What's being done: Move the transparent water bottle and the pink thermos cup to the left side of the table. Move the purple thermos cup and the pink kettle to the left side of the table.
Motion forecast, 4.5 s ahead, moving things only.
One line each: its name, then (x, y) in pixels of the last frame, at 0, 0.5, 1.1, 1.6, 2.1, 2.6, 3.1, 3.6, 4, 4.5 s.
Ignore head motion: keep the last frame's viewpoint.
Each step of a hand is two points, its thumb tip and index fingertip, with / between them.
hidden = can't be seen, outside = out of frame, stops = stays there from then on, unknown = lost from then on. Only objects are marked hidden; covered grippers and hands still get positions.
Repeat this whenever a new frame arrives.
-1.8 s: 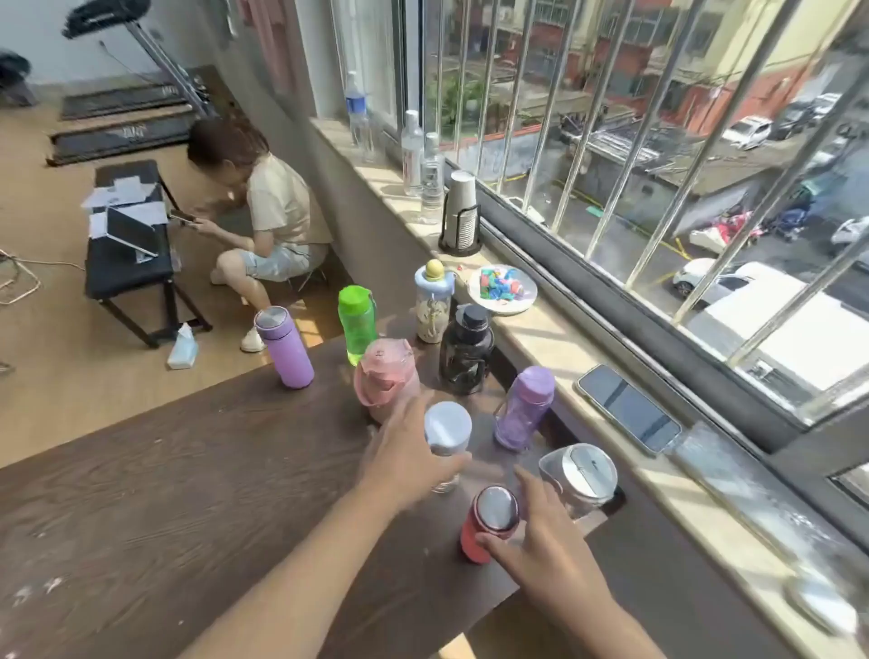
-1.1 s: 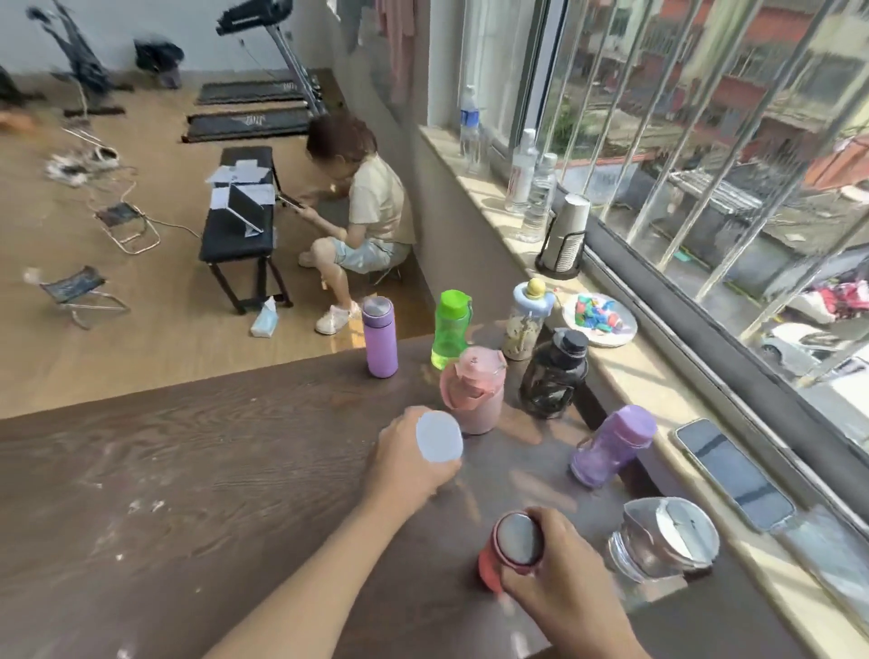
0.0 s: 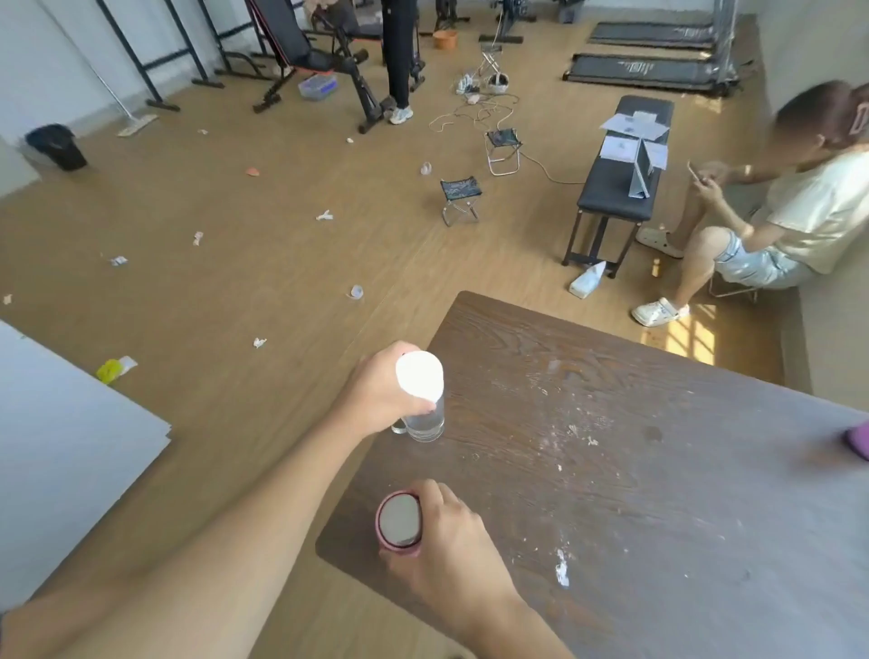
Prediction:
transparent water bottle with white lid: (421, 394) (422, 409) (424, 417) (416, 422) stops
pink thermos cup with steel lid: (399, 523) (365, 497) (355, 490) (441, 510) hidden hidden hidden hidden hidden hidden
purple thermos cup with steel lid: (858, 439) (858, 439) (858, 439) (858, 439) (858, 439) outside (787, 362) (556, 291) (499, 286) (500, 297)
pink kettle with handle: outside outside outside outside outside outside outside (629, 356) (484, 346) (448, 355)
left hand: (434, 407)/(422, 357) (424, 422)/(423, 371) (425, 433)/(428, 372) (649, 392)/(640, 323) outside outside (860, 360)/(857, 320) (581, 282)/(577, 247) (510, 284)/(507, 251) (505, 295)/(511, 263)
right hand: (383, 546)/(402, 501) (351, 514)/(375, 477) (344, 514)/(376, 469) (582, 499)/(619, 440) outside outside outside (651, 345)/(674, 323) (491, 338)/(512, 307) (448, 346)/(470, 324)

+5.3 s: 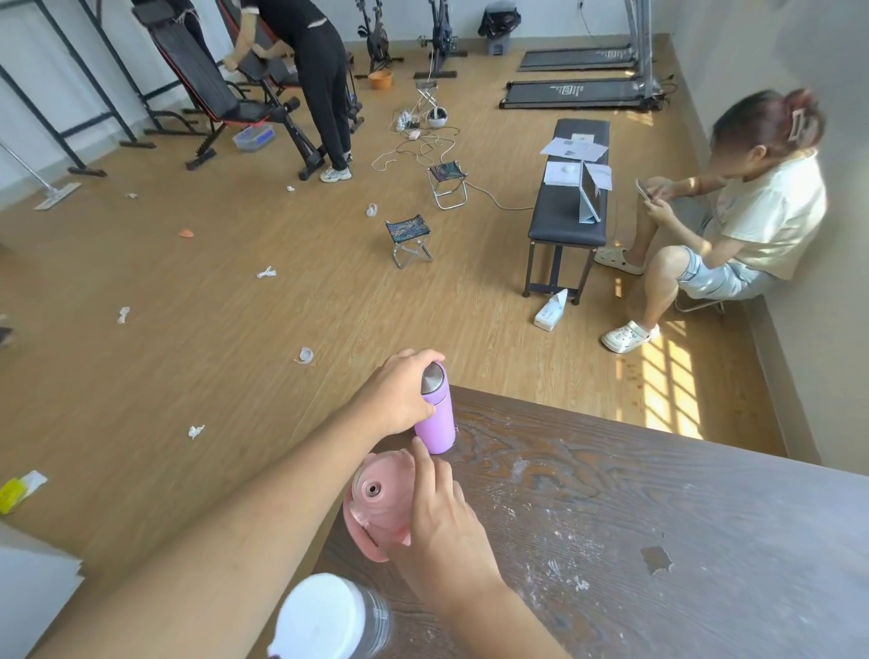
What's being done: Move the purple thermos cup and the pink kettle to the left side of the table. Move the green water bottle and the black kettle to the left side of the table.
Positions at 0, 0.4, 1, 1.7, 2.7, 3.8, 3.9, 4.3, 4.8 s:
pink kettle with handle: (382, 503) (401, 501) stops
green water bottle: outside outside outside outside (615, 548) (565, 556) (567, 554) (560, 549) (554, 562)
black kettle: outside outside outside outside (774, 510) (548, 431) (547, 433) (544, 434) (558, 434)
left hand: (424, 406)/(442, 356) (508, 402)/(501, 322) outside outside (692, 579)/(671, 502) (590, 576)/(570, 504) (588, 574)/(571, 504) (607, 582)/(574, 484) outside
right hand: (371, 522)/(415, 432) (521, 571)/(563, 467) outside outside (818, 519)/outside (531, 430)/(561, 386) (530, 431)/(561, 389) (542, 457)/(577, 392) outside

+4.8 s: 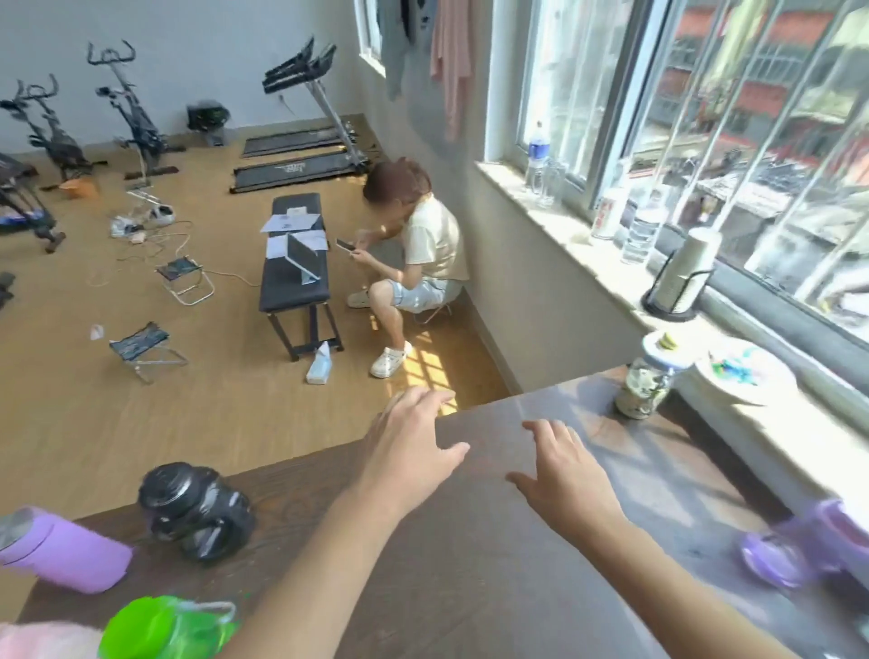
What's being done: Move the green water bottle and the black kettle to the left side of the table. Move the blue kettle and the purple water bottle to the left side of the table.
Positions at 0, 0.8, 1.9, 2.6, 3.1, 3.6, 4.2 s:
blue kettle with yellow cap: (652, 374) (661, 382) (500, 493) outside outside outside outside
translucent purple water bottle: (807, 546) (838, 552) (587, 524) outside outside outside outside
left hand: (469, 435)/(454, 383) (719, 380)/(700, 328) (534, 528)/(524, 459) outside outside outside outside
right hand: (505, 469)/(526, 419) outside (606, 544)/(621, 518) outside outside outside outside

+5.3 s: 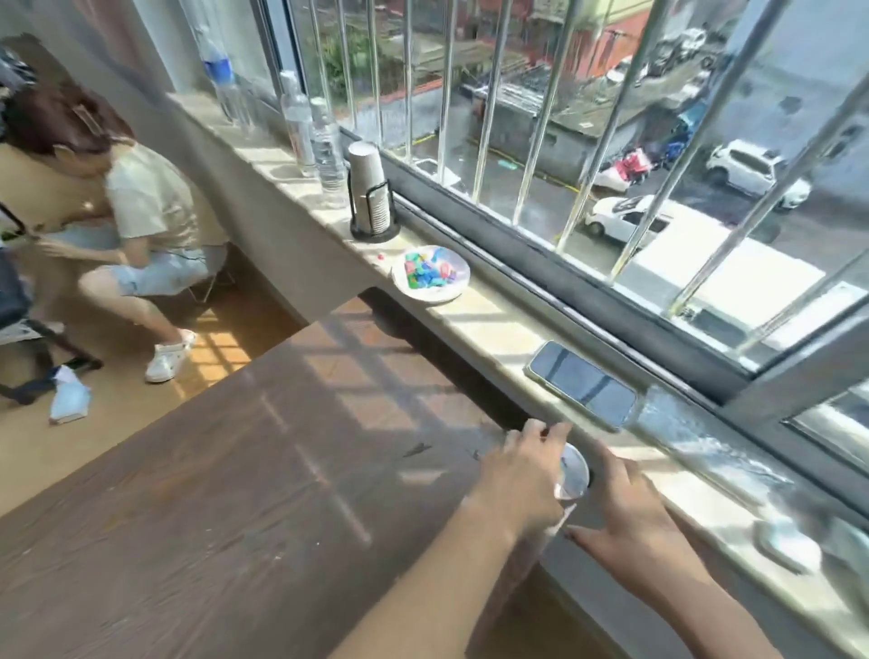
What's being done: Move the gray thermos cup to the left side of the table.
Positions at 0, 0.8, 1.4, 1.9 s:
gray-lidded thermos cup: (565, 474) (411, 532) outside outside
left hand: (576, 499)/(563, 419) (432, 558)/(403, 480) outside outside
right hand: (560, 531)/(586, 439) (423, 571)/(397, 477) outside outside

